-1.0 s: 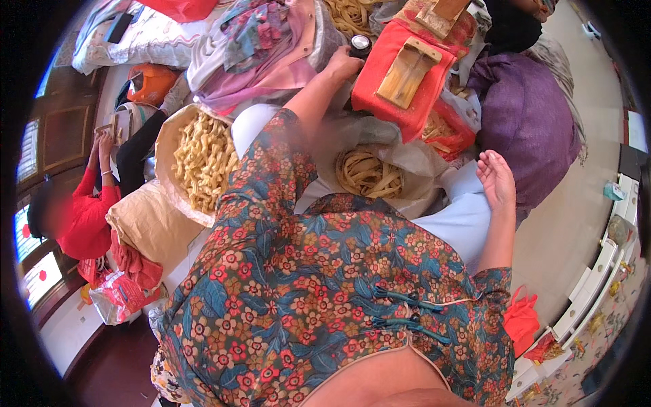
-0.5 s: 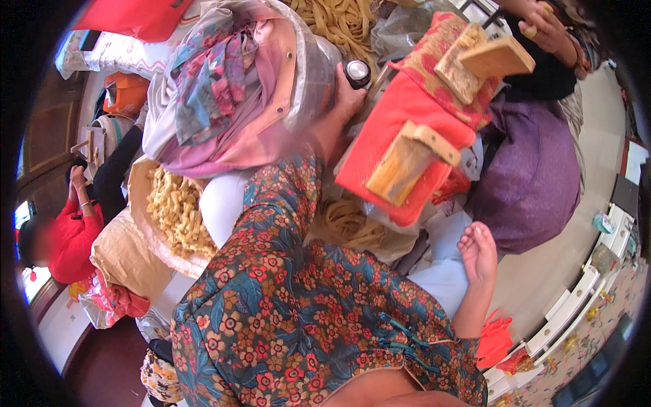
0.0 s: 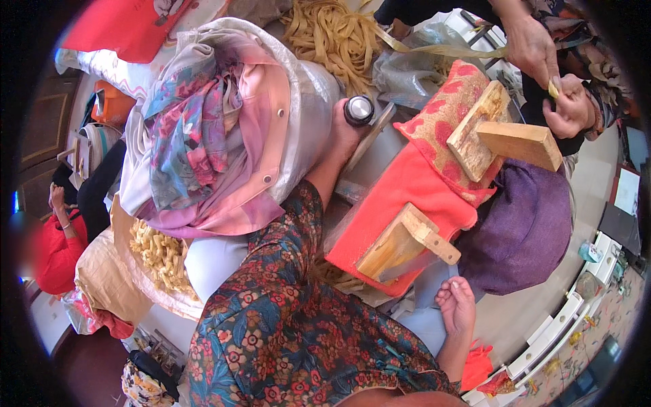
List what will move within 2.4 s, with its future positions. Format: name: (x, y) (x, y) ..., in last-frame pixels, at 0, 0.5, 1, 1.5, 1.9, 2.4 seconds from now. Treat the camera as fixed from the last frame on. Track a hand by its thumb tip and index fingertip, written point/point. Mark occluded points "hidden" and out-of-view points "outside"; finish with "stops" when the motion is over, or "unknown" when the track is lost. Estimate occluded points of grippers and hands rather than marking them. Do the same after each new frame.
dark drinking bottle with silver lid: (358, 112) (357, 80) (353, 51) (322, 256) (359, 341) (364, 330)
left hand: (368, 122)/(347, 98) (375, 94)/(347, 68) (392, 86)/(342, 33) (368, 293)/(295, 209) (372, 325)/(358, 302) (374, 314)/(371, 292)
right hand: (457, 282)/(453, 280) (455, 273)/(451, 271) (462, 256)/(459, 250) (443, 376)/(500, 294) (357, 376)/(367, 359) (378, 357)/(357, 351)

